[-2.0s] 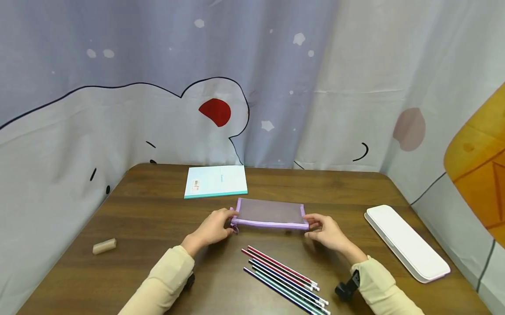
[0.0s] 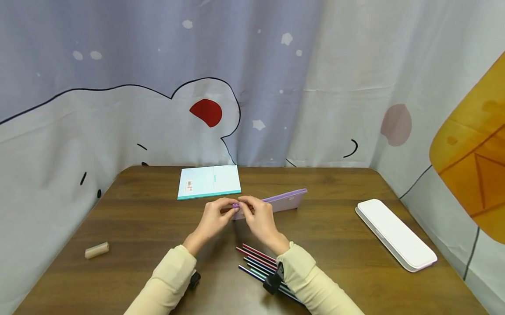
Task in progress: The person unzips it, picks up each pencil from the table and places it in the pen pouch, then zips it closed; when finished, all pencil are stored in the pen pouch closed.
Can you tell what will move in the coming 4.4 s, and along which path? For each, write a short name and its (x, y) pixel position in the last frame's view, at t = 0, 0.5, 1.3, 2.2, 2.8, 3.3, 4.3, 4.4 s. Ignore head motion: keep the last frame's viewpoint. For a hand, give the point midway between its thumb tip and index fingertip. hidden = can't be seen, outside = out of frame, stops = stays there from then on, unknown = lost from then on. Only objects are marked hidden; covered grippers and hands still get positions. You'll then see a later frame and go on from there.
purple mesh pen pouch: (272, 204) (273, 205) (264, 207) (266, 208) (268, 209) (254, 221) (250, 214) (250, 214)
left hand: (237, 205) (236, 207) (229, 206) (235, 219) (258, 218) (253, 215) (248, 200) (248, 200)
right hand: (237, 200) (239, 206) (302, 199) (262, 211) (256, 219) (257, 223) (276, 260) (275, 263)

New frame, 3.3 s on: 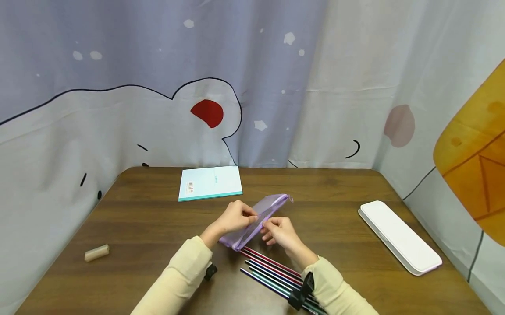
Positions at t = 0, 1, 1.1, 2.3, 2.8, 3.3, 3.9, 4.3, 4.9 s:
purple mesh pen pouch: (256, 222) (252, 216) (252, 216) (247, 215) (248, 215) (252, 216) (255, 217) (251, 215) (248, 211)
red pencil: (279, 265) (279, 266) (279, 266) (295, 234) (287, 224) (266, 219) (263, 214) (258, 211) (256, 207)
left hand: (255, 216) (250, 202) (250, 202) (244, 201) (245, 201) (250, 202) (256, 204) (249, 200) (244, 194)
right hand: (259, 225) (279, 262) (278, 266) (290, 233) (283, 221) (263, 214) (259, 213) (272, 226) (288, 263)

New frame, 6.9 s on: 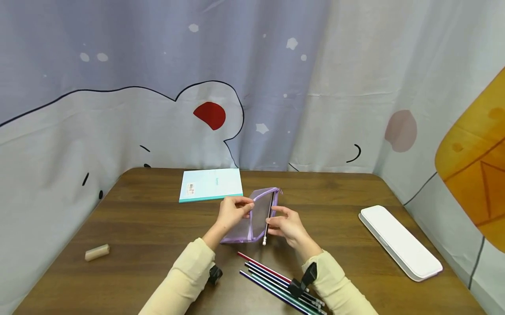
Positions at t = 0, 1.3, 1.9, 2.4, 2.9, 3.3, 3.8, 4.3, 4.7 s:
red pencil: (273, 272) (273, 272) (272, 271) (278, 267) (303, 246) (291, 222) (267, 220) (261, 216) hidden
right hand: (266, 213) (279, 254) (273, 273) (278, 269) (297, 242) (288, 221) (265, 217) (258, 214) (267, 229)

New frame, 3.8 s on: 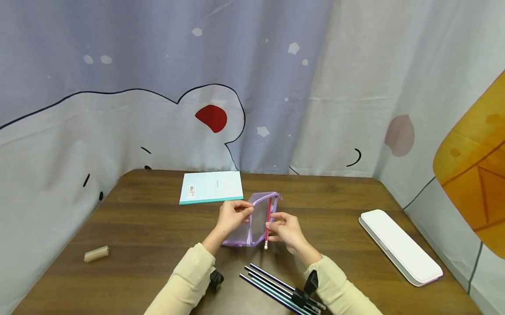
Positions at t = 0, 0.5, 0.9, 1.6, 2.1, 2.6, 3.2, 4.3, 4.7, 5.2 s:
dark blue pencil: (287, 286) (287, 286) (287, 286) (288, 282) (292, 278) (300, 275) (292, 234) (263, 218) hidden hidden
right hand: (265, 220) (258, 217) (267, 231) (289, 284) (292, 278) (292, 271) (286, 231) (257, 217) (260, 220) (276, 275)

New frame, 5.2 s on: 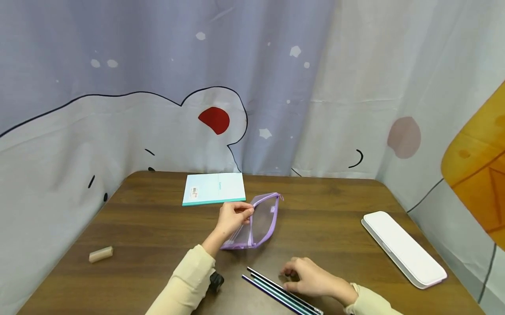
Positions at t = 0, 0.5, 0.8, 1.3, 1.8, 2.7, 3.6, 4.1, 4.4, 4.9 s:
black pencil: (285, 290) (285, 290) (285, 290) (288, 281) (306, 236) (272, 224) (264, 222) (255, 220) (255, 220) hidden
right hand: (278, 276) (283, 289) (284, 288) (286, 279) (300, 231) (270, 219) (261, 221) (273, 247) (285, 288) (293, 292)

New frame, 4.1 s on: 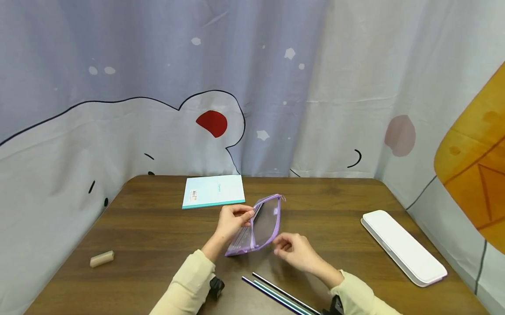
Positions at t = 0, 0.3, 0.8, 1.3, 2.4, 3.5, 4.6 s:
dark green pencil: (289, 295) (288, 294) (290, 290) (302, 278) (276, 232) (259, 222) hidden
right hand: (272, 248) (284, 288) (292, 292) (295, 274) (271, 227) (264, 224) (292, 305)

